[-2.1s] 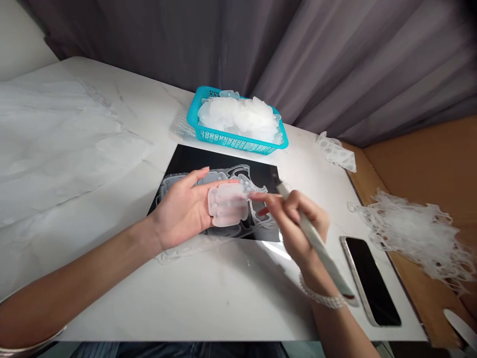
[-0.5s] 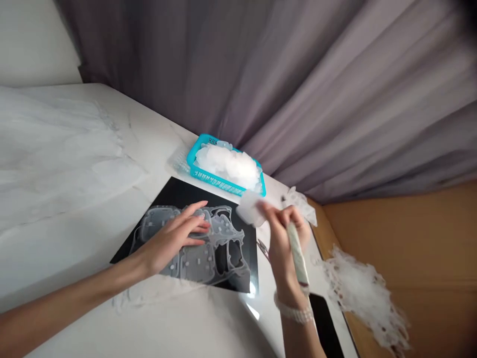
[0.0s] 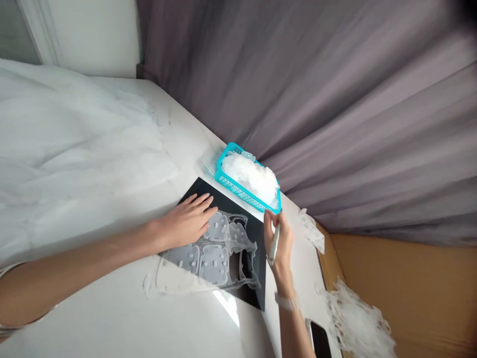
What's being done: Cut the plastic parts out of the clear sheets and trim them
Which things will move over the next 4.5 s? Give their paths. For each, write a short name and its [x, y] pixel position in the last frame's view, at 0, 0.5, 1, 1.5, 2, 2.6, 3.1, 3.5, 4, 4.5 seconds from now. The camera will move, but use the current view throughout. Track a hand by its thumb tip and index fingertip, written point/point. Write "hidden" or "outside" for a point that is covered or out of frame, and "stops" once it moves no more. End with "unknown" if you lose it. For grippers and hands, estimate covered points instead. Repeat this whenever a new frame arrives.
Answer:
white-handled craft knife: [274, 244] [272, 251] [260, 233] [248, 236] [245, 255] [220, 276] [308, 257] [244, 318] [256, 241] [262, 245]
clear plastic sheet frame: [210, 249] [223, 248] [218, 248] [217, 248] [218, 246] [222, 242] [227, 243] [234, 235] [227, 259] [231, 245]
translucent studded plastic part: [217, 228] [229, 228] [223, 219] [222, 219] [222, 219] [222, 219] [271, 227] [221, 231] [219, 241] [221, 216]
translucent studded plastic part: [214, 264] [234, 264] [230, 259] hidden hidden hidden [236, 253] [236, 256] [236, 260] [240, 252]
translucent studded plastic part: [181, 261] [208, 265] [207, 267] [203, 262] [203, 262] [203, 262] [216, 259] [214, 262] [212, 267] [217, 266]
left hand: [209, 220]/[218, 210] [216, 235]/[227, 221] [211, 252]/[223, 238] [203, 251]/[210, 238] [202, 247]/[207, 236] [199, 248]/[208, 232] [198, 246]/[214, 230] [227, 217]/[224, 234] [226, 238]/[220, 248] [222, 212]/[220, 206]
right hand: [265, 212]/[268, 221] [266, 233]/[272, 242] [245, 221]/[229, 222] [223, 224]/[216, 228] [221, 233]/[216, 239] [214, 235]/[209, 221] [289, 228]/[280, 227] [217, 271]/[207, 254] [230, 222]/[247, 231] [252, 226]/[261, 235]

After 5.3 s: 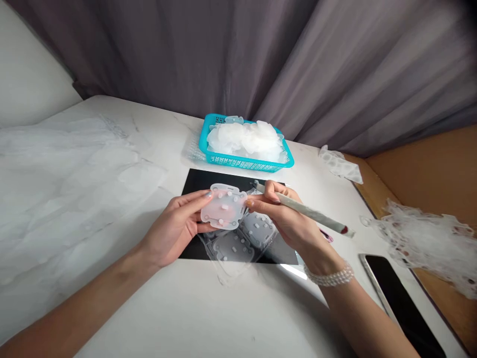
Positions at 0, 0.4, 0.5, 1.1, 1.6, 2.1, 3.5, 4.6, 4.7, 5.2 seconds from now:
white-handled craft knife: [303, 209] [302, 207] [302, 207] [301, 221] [321, 205] [314, 205] [309, 165] [290, 242] [289, 243] [281, 246]
clear plastic sheet frame: [242, 236] [242, 236] [242, 236] [242, 236] [242, 236] [242, 236] [240, 227] [233, 213] stops
translucent studded plastic part: [224, 207] [226, 207] [225, 208] [239, 194] [222, 209] [224, 210] hidden hidden hidden hidden
left hand: [216, 192]/[229, 192] [215, 193]/[229, 191] [215, 193]/[228, 191] [203, 188]/[216, 187] [196, 183]/[227, 189] [197, 183]/[229, 189] [223, 225]/[235, 213] [226, 243]/[243, 233] stops
right hand: [250, 199]/[276, 203] [248, 199]/[274, 202] [248, 199]/[274, 202] [248, 198]/[275, 208] [269, 180]/[292, 194] [263, 183]/[287, 196] [293, 152]/[295, 155] [263, 219]/[248, 212] [255, 224]/[245, 215] [249, 226]/[242, 227]

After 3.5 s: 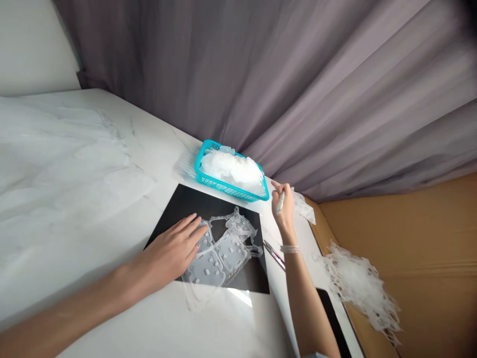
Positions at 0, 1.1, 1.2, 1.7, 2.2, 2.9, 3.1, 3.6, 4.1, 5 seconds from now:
white-handled craft knife: [280, 203] [259, 267] [258, 268] [251, 270] [245, 307] [250, 281] [325, 257] [288, 257] [283, 258] [277, 258]
clear plastic sheet frame: [220, 249] [214, 232] [214, 231] [213, 232] [213, 231] [207, 228] [209, 232] [199, 227] stops
translucent studded plastic part: [231, 254] [231, 254] [231, 254] [231, 254] [231, 254] [231, 235] [279, 232] [248, 254] [233, 252] [225, 253]
left hand: [201, 244]/[214, 234] [200, 264]/[217, 255] [199, 264]/[217, 254] [196, 266]/[215, 253] [196, 263]/[216, 252] [191, 263]/[214, 251] [191, 264]/[216, 251] [221, 249]/[227, 250] [219, 248]/[232, 254] [217, 234]/[220, 256]
right hand: [270, 189]/[271, 192] [240, 243]/[227, 235] [232, 247]/[223, 238] [226, 249]/[218, 249] [226, 265]/[216, 261] [238, 244]/[227, 235] [305, 240]/[299, 238] [275, 240]/[262, 236] [295, 239]/[254, 226] [283, 237]/[253, 233]

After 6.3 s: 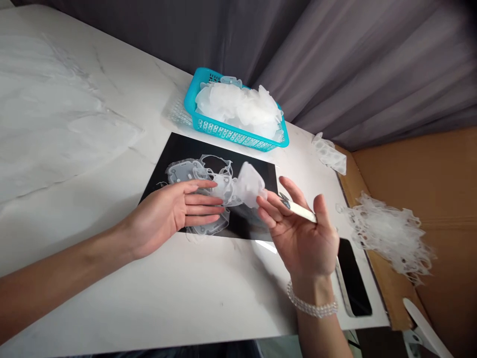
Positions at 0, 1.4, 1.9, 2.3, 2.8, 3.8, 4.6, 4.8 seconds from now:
white-handled craft knife: [304, 212] [280, 205] [327, 106] [283, 198] [331, 158] [239, 254] [224, 271] [221, 272]
clear plastic sheet frame: [203, 184] [203, 184] [211, 198] [211, 196] [228, 185] [224, 184] [222, 182] [221, 181]
translucent studded plastic part: [250, 186] [224, 203] [255, 87] hidden hidden hidden hidden hidden
translucent studded plastic part: [209, 223] hidden [180, 224] [185, 224] [212, 208] [199, 199] stops
translucent studded plastic part: [186, 172] [186, 172] [187, 180] [187, 187] [199, 175] [193, 173] stops
left hand: [203, 180]/[219, 185] [202, 169]/[222, 175] [184, 161]/[192, 163] [179, 159]/[190, 160] [189, 193]/[195, 169] [184, 241]/[200, 217] [178, 242]/[191, 234] [178, 243]/[194, 230]
right hand: [320, 190]/[279, 181] [287, 185]/[257, 188] [331, 94]/[301, 81] [281, 164]/[235, 173] [330, 136]/[295, 143] [206, 222]/[197, 219] [205, 225]/[193, 216] [203, 227]/[191, 213]

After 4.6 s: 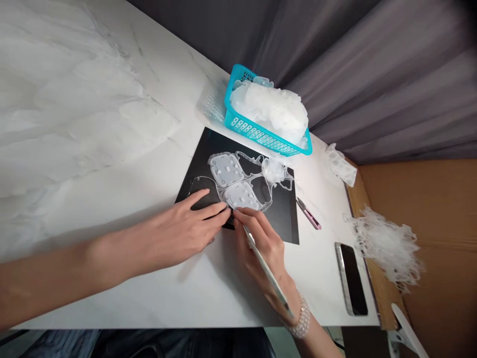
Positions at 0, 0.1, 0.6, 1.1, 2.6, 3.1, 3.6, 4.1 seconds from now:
white-handled craft knife: [263, 265] [257, 265] [242, 274] hidden [327, 209] [339, 220] [337, 215] [330, 216]
clear plastic sheet frame: [246, 180] [246, 179] [248, 179] [262, 185] [281, 187] stops
translucent studded plastic part: [241, 197] [241, 197] [248, 196] hidden [276, 206] [287, 188] [263, 207] [265, 211]
left hand: [207, 233]/[216, 227] [206, 234]/[221, 223] [220, 235]/[222, 225] [221, 237]/[234, 217] [262, 197]/[267, 201] [250, 176]/[256, 195] [246, 170]/[268, 196] [250, 173]/[272, 201]
right hand: [240, 221]/[230, 211] [237, 222]/[226, 207] [234, 223]/[222, 205] unknown

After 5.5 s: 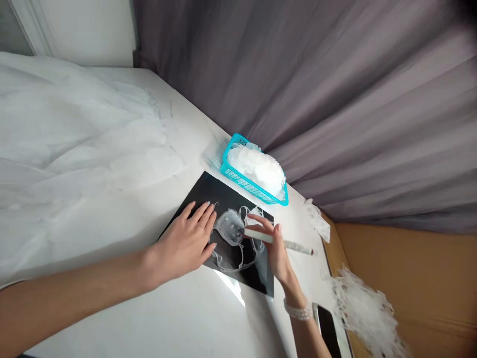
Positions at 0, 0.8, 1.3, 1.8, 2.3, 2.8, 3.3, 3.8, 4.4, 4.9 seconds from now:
white-handled craft knife: [276, 241] [265, 240] [265, 213] [254, 233] [255, 244] [245, 244] [239, 258] [344, 239] [323, 275] [262, 251]
clear plastic sheet frame: [238, 239] [241, 238] [237, 224] [237, 220] [238, 223] [243, 218] [242, 216] [245, 232] stops
translucent studded plastic part: [230, 227] [229, 220] [230, 207] [229, 205] [229, 205] [229, 205] [232, 203] [301, 215] [216, 234] [217, 236]
left hand: [214, 239]/[217, 213] [220, 246]/[221, 219] [223, 239]/[223, 213] [223, 243]/[221, 216] [219, 240]/[220, 219] [217, 242]/[219, 228] [222, 240]/[221, 225] [225, 238]/[225, 224] [231, 220]/[231, 219] [226, 230]/[227, 232]
right hand: [281, 221]/[250, 216] [247, 217]/[235, 217] [249, 194]/[240, 189] [230, 220]/[221, 216] [232, 224]/[224, 222] [228, 223]/[217, 212] [223, 224]/[210, 209] [318, 215]/[319, 209] [294, 236]/[254, 226] [233, 224]/[252, 229]

